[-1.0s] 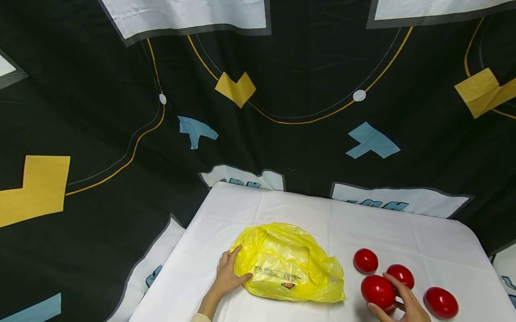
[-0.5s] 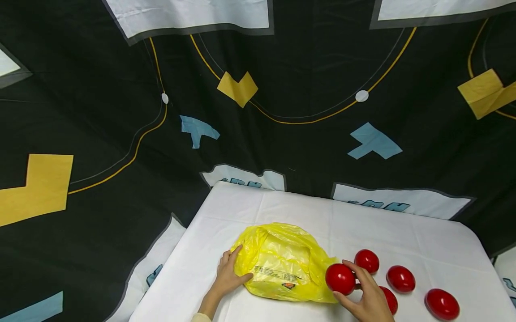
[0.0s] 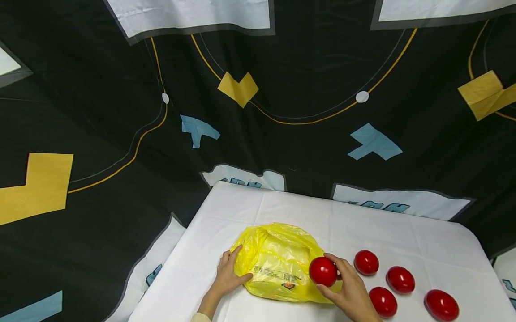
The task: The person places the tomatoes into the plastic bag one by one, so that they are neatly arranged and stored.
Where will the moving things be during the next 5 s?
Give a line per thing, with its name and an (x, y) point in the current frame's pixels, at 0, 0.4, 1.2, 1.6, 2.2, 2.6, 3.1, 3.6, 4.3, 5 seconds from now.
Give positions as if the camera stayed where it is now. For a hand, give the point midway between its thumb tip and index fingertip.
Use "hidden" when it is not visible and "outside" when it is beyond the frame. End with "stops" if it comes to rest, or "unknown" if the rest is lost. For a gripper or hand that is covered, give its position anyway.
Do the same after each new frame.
red tomato: (322, 272) (314, 270) (287, 265) (277, 267) (269, 269) (266, 270) stops
right hand: (312, 268) (303, 265) (278, 263) (269, 264) (261, 265) (258, 267) (258, 268) (258, 268) (294, 260) (368, 293)

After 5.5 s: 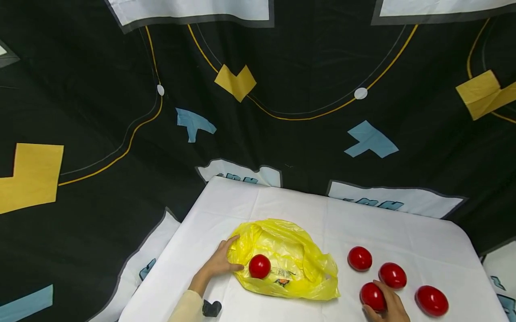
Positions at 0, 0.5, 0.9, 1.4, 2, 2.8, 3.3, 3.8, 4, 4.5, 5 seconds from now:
red tomato: (373, 297) (374, 297) (374, 293) (363, 283) (344, 270) (304, 268) (289, 268) (282, 272) (280, 274) stops
right hand: (358, 293) (364, 294) (364, 291) (355, 279) (335, 265) (294, 264) (280, 266) (273, 270) (271, 271) stops

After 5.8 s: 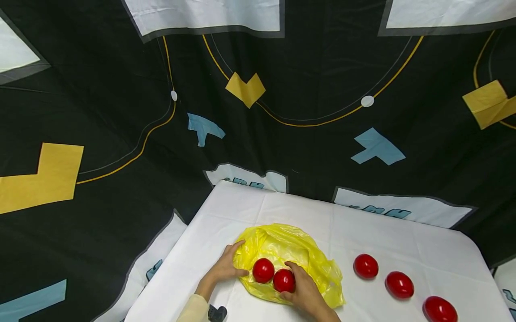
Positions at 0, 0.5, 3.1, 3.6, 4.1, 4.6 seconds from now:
red tomato: (440, 310) (440, 310) hidden hidden (429, 294) (406, 287)
right hand: (276, 277) (297, 264) unknown

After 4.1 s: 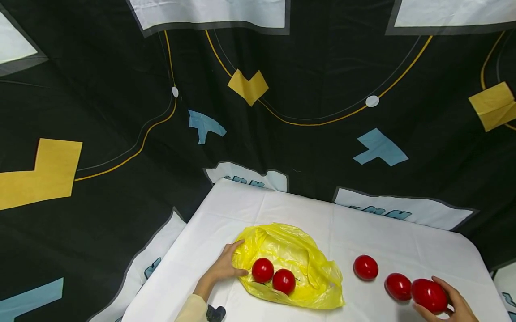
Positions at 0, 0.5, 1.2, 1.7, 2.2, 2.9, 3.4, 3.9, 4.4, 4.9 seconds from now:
red tomato: (430, 296) (407, 290) (349, 280) (319, 278) (306, 284) stops
right hand: (414, 290) (392, 283) (336, 276) (306, 274) (294, 281) (293, 287) (292, 287) (300, 279) (357, 274) (391, 279)

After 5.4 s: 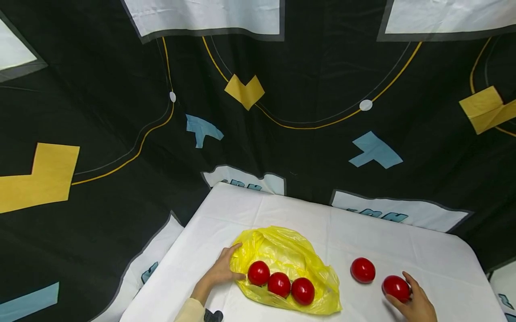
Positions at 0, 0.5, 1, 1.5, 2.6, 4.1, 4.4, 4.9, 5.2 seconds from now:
red tomato: (397, 289) (398, 289) (399, 290) (403, 286) (358, 253) (281, 254) (274, 256) stops
right hand: (384, 282) (386, 284) (388, 286) (393, 283) (348, 249) (272, 252) (265, 254) stops

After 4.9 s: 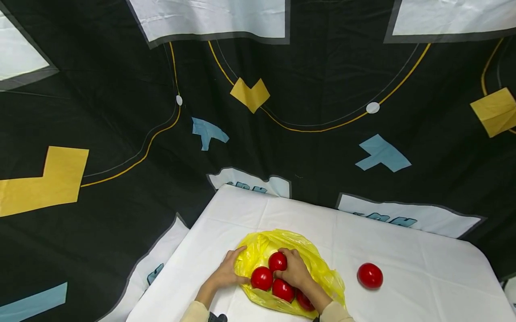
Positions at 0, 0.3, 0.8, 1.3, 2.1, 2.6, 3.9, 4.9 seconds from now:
red tomato: (370, 276) (370, 276) (370, 276) (370, 276) (370, 276) (370, 276) (371, 276) (359, 257)
right hand: (269, 260) (269, 261) (270, 259) (275, 255) (351, 250) (365, 264) (362, 270) (352, 251)

